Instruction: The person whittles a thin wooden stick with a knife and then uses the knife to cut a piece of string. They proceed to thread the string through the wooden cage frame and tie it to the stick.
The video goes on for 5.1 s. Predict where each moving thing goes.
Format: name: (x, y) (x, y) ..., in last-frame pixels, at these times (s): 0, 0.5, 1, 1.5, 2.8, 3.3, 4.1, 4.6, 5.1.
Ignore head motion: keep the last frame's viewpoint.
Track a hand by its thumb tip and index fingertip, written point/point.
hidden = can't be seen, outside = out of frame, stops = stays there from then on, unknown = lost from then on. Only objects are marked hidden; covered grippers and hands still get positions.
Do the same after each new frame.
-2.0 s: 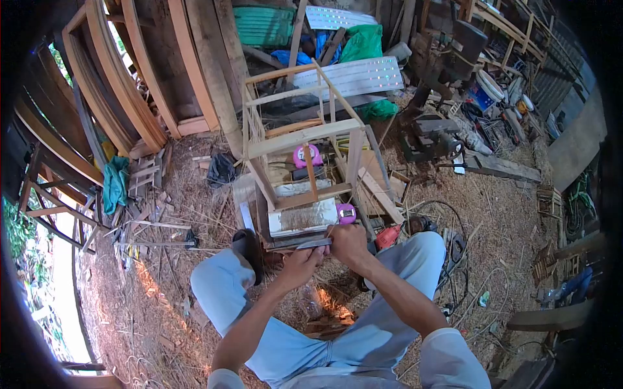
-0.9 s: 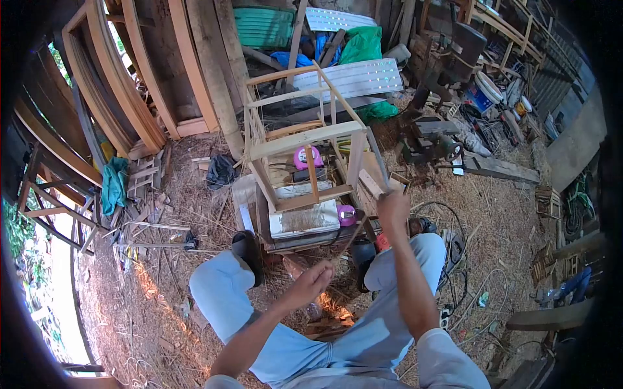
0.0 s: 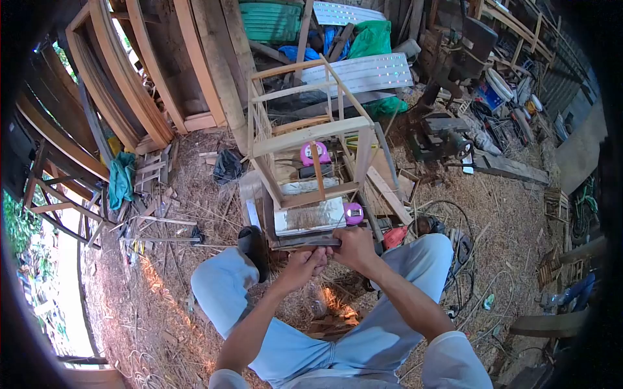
knife with black handle: (329, 242) (349, 217) (367, 205) (420, 177) (361, 202) (333, 239) (326, 238) (329, 244) (340, 238)
thin wooden stick: (324, 251) (336, 244) (337, 242) (312, 267) (325, 239) (327, 249) (325, 245) (328, 250) (333, 249)
left hand: (321, 245)/(328, 251) (330, 251)/(333, 257) (328, 256)/(327, 256) (309, 273)/(310, 272) (317, 243)/(321, 244) (328, 254)/(329, 256) (325, 243)/(328, 248) (329, 250)/(332, 247) (329, 258)/(334, 242)
right hand: (330, 247)/(333, 234) (359, 214)/(358, 211) (376, 203)/(376, 201) (415, 196)/(415, 196) (362, 213)/(362, 200) (339, 241)/(341, 236) (345, 230)/(343, 227) (340, 241)/(343, 237) (352, 231)/(352, 228)

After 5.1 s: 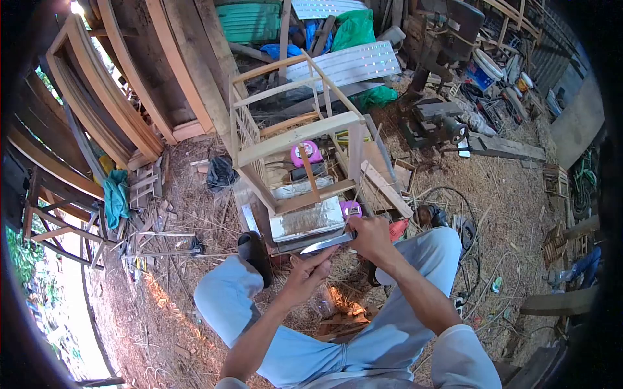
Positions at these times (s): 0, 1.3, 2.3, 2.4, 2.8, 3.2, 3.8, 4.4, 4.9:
knife with black handle: (340, 239) (327, 242) (332, 242) (332, 238) (389, 172) (409, 180) (369, 193) (370, 189) (332, 247)
thin wooden stick: (333, 253) (321, 254) (321, 253) (320, 252) (346, 249) (334, 246) (331, 242) (334, 244) (326, 256)
left hand: (329, 263)/(333, 245) (324, 246)/(329, 253) (325, 255)/(333, 246) (327, 252)/(333, 242) (328, 270)/(336, 256) (323, 260)/(332, 253) (325, 251)/(329, 248) (328, 254)/(336, 251) (328, 256)/(335, 243)
right hand: (351, 231)/(351, 228) (342, 229)/(344, 227) (343, 235)/(344, 227) (346, 227)/(347, 225) (390, 188)/(390, 189) (384, 186)/(387, 195) (349, 207)/(344, 211) (352, 199)/(348, 206) (335, 236)/(337, 234)

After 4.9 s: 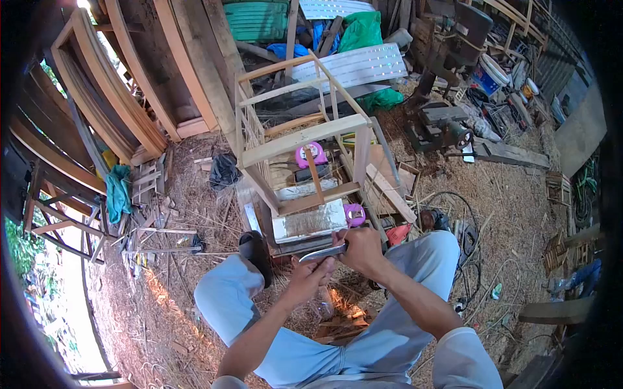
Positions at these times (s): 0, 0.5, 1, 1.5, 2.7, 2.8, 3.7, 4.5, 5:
knife with black handle: (335, 250) (332, 241) (396, 178) (380, 196) (333, 232) (330, 238) (394, 176) (339, 233) (330, 246)
thin wooden stick: (328, 259) (329, 255) (342, 253) (335, 247) (326, 252) (320, 252) (354, 269) (326, 252) (327, 254)
left hand: (330, 259)/(337, 246) (329, 259)/(334, 244) (332, 273)/(338, 257) (329, 258)/(335, 244) (326, 252)/(329, 246) (324, 252)/(328, 249) (337, 283)/(345, 266) (322, 259)/(325, 240) (324, 253)/(327, 232)
right hand: (338, 239)/(339, 237) (344, 236)/(345, 229) (379, 198)/(381, 198) (358, 199)/(353, 205) (346, 229)/(346, 227) (343, 235)/(343, 233) (391, 191)/(393, 192) (353, 218)/(356, 220) (340, 239)/(341, 236)

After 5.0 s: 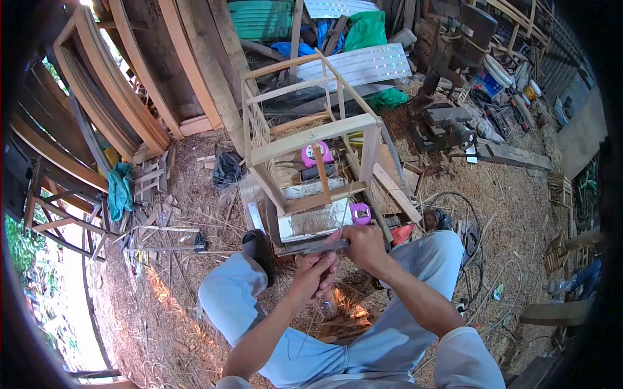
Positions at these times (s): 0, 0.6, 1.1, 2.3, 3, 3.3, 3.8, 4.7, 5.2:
knife with black handle: (337, 245) (346, 225) (351, 225) (342, 238) (335, 248) (333, 253) (350, 226) (399, 191) (346, 230)
left hand: (332, 252)/(334, 231) (335, 260)/(339, 238) (335, 261)/(339, 239) (335, 256)/(340, 236) (333, 250)/(339, 233) (336, 250)/(340, 233) (332, 251)/(337, 232) (340, 254)/(349, 242) (338, 253)/(343, 238)
right hand: (347, 238)/(348, 235) (356, 220)/(358, 219) (360, 218)/(361, 215) (350, 227)/(352, 229) (338, 243)/(342, 235) (344, 235)/(347, 233) (363, 212)/(364, 211) (370, 200)/(365, 204) (357, 224)/(360, 223)

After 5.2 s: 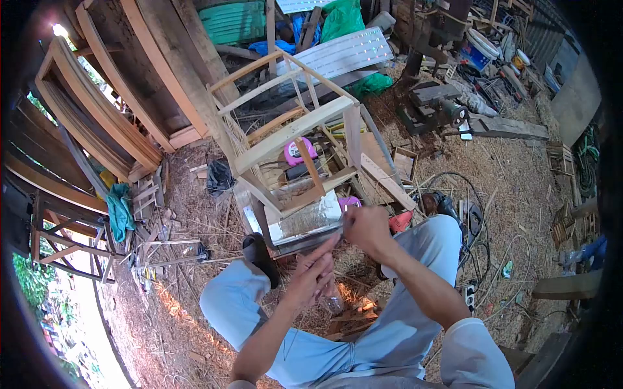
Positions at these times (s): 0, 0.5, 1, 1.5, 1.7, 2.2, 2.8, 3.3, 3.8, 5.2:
knife with black handle: (336, 227) (374, 172) (337, 226) (392, 204) (375, 184) (330, 256) (331, 239) (328, 247) (333, 253) (363, 212)
thin wooden stick: (329, 254) (324, 232) (277, 233) (335, 235) (339, 217) (327, 266) (317, 263) (328, 262) (335, 253) (339, 263)
left hand: (327, 253)/(332, 236) (306, 243)/(313, 235) (235, 238)/(238, 235) (316, 258)/(315, 249) (322, 246)/(327, 242) (328, 265)/(324, 260) (310, 267)/(316, 263) (328, 266)/(332, 244) (332, 265)/(329, 237) (333, 282)/(336, 256)
right hand: (347, 220)/(350, 218) (354, 186)/(354, 196) (348, 225)/(336, 220) (377, 196)/(386, 176) (381, 186)/(374, 185) (346, 254)/(329, 255) (337, 248)/(323, 240) (340, 249)/(342, 243) (341, 256)/(344, 247) (369, 205)/(368, 202)

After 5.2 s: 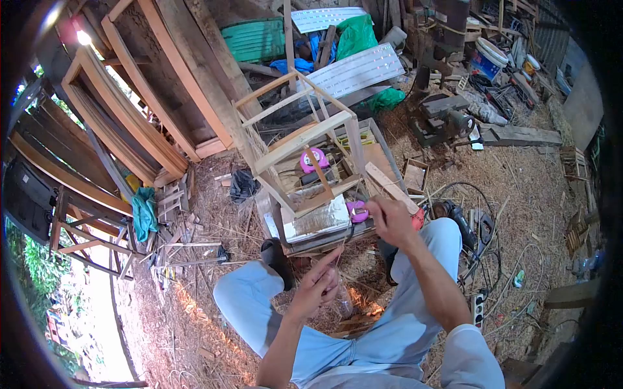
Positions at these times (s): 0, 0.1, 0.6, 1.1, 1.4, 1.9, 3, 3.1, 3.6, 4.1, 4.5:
knife with black handle: (363, 210) (361, 212) (333, 251) (334, 252) (338, 242) (365, 206) (400, 167) (379, 188) (335, 239) (357, 210) (325, 255)
thin wooden stick: (340, 253) (338, 254) (338, 238) (336, 237) (334, 245) (343, 253) (332, 250) (320, 249) (317, 255) (319, 249) (330, 239)
left hand: (333, 269)/(338, 248) (333, 268)/(337, 246) (329, 257)/(332, 236) (332, 257)/(333, 237) (334, 255)/(337, 238) (338, 278)/(341, 260) (324, 266)/(330, 252) (316, 259)/(321, 249) (318, 255)/(320, 248) (316, 258)/(322, 257) (322, 259)/(324, 258)
right hand: (368, 204)/(368, 202) (365, 210)/(365, 208) (339, 249)/(345, 245) (339, 253)/(340, 246) (344, 243)/(343, 237) (370, 204)/(371, 206) (401, 168)/(394, 182) (381, 187)/(373, 201) (327, 240)/(327, 235) (361, 208)/(355, 205) (332, 253)/(332, 247)

